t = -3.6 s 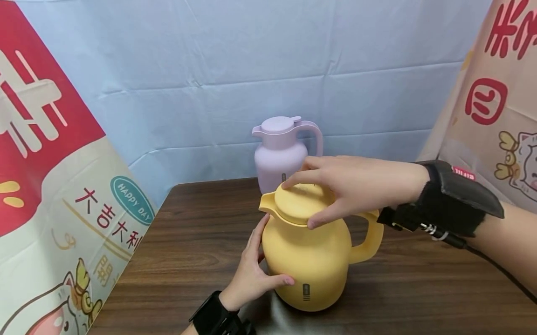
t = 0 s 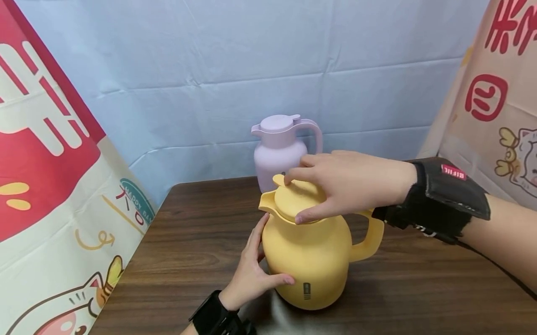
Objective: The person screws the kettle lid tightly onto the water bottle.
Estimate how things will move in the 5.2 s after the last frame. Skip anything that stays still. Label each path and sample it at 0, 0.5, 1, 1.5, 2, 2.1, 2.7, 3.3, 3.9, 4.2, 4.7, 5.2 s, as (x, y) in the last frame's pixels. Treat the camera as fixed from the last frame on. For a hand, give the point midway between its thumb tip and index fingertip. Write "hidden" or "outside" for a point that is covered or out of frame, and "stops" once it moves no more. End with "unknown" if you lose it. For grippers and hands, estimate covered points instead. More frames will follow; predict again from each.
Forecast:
left hand: (285, 242) (285, 241) (284, 241) (284, 241) (285, 242) (286, 243) (287, 243) (289, 245) (292, 246) (290, 245) (284, 255) (283, 263)
right hand: (297, 206) (295, 205) (299, 203) (298, 203) (310, 209) (308, 209) (299, 209) (298, 210) (327, 205) (354, 210) (368, 239) (367, 259)

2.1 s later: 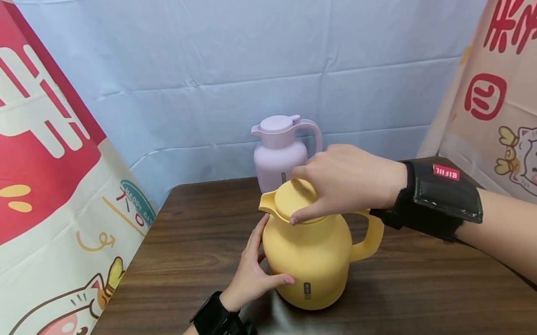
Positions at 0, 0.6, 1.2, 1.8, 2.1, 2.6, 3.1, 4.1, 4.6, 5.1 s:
yellow thermos kettle: (306, 255) (308, 256) (308, 256) (309, 257) (308, 256) (308, 256) (308, 257) (328, 233) (342, 217) (353, 199)
yellow kettle lid: (300, 198) (302, 199) (303, 200) (304, 200) (304, 200) (304, 200) (304, 201) (327, 180) (343, 165) (356, 149)
left hand: (286, 243) (287, 243) (289, 245) (292, 246) (290, 245) (284, 255) (283, 263) (303, 241) (319, 224) (332, 209)
right hand: (307, 209) (299, 209) (298, 210) (327, 205) (353, 209) (368, 238) (367, 259) (384, 243) (376, 229) (380, 214)

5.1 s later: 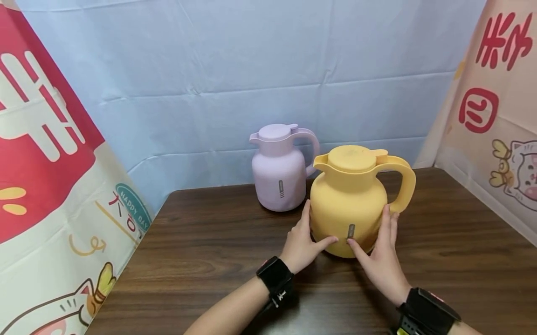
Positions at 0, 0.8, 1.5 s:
yellow thermos kettle: (348, 207) (355, 186) (355, 171)
yellow kettle lid: (352, 157) (359, 139) (359, 127)
left hand: (328, 216) (336, 199) (348, 201)
right hand: (374, 222) (371, 196) (370, 180)

